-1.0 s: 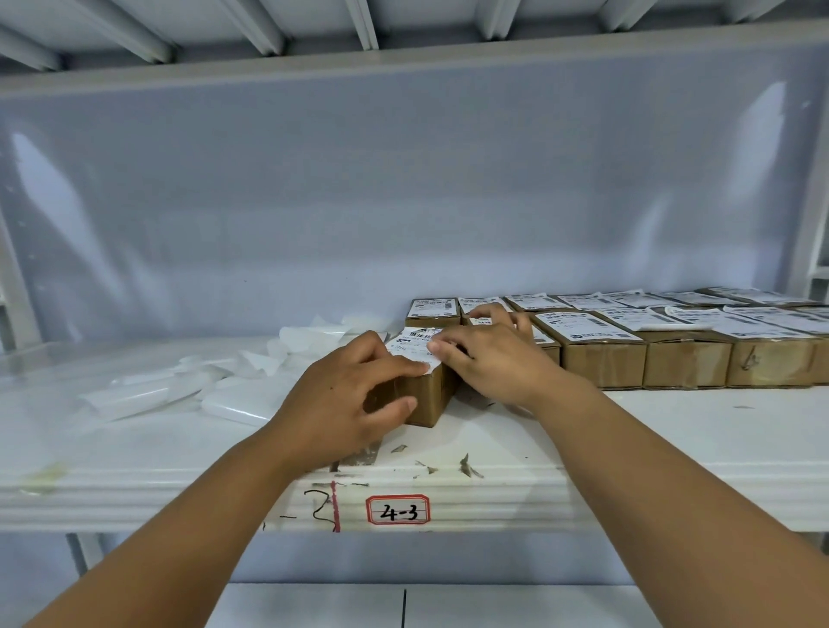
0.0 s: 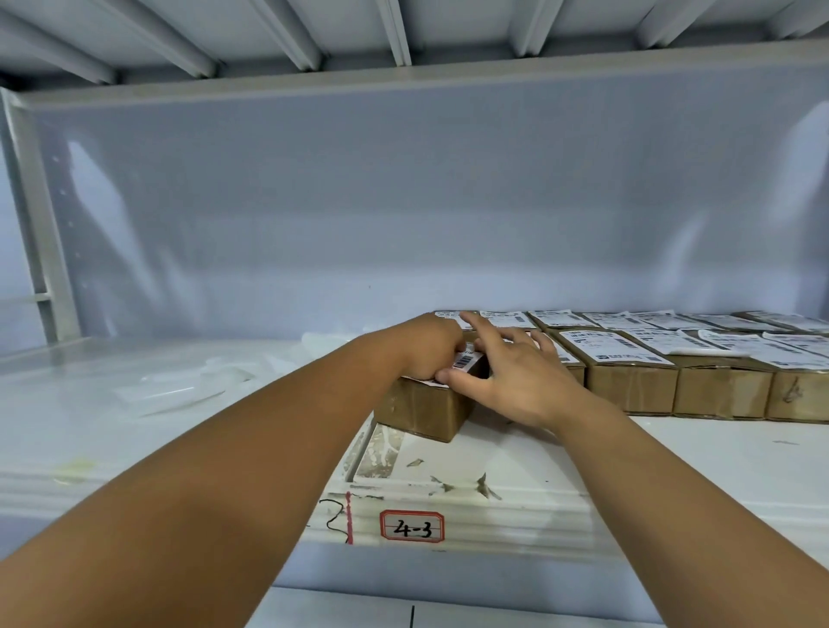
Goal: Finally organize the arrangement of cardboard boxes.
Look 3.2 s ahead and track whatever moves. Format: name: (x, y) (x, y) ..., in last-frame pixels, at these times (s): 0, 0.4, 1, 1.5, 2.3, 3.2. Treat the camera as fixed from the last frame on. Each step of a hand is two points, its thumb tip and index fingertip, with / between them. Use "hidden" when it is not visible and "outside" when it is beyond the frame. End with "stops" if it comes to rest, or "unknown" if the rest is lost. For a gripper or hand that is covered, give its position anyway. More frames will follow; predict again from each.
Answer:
small cardboard box with white label: (427, 395) (430, 394) (429, 391) (431, 389) (450, 378) (460, 372)
left hand: (442, 363)/(447, 359) (487, 382)/(481, 352) (471, 352)/(460, 353) (437, 371)/(441, 360) (452, 360)/(441, 357) (449, 369)/(440, 350)
right hand: (439, 368)/(458, 308) (436, 375)/(460, 299) (437, 379)/(455, 312) (441, 373)/(452, 336) (451, 365)/(459, 367) (473, 365)/(476, 364)

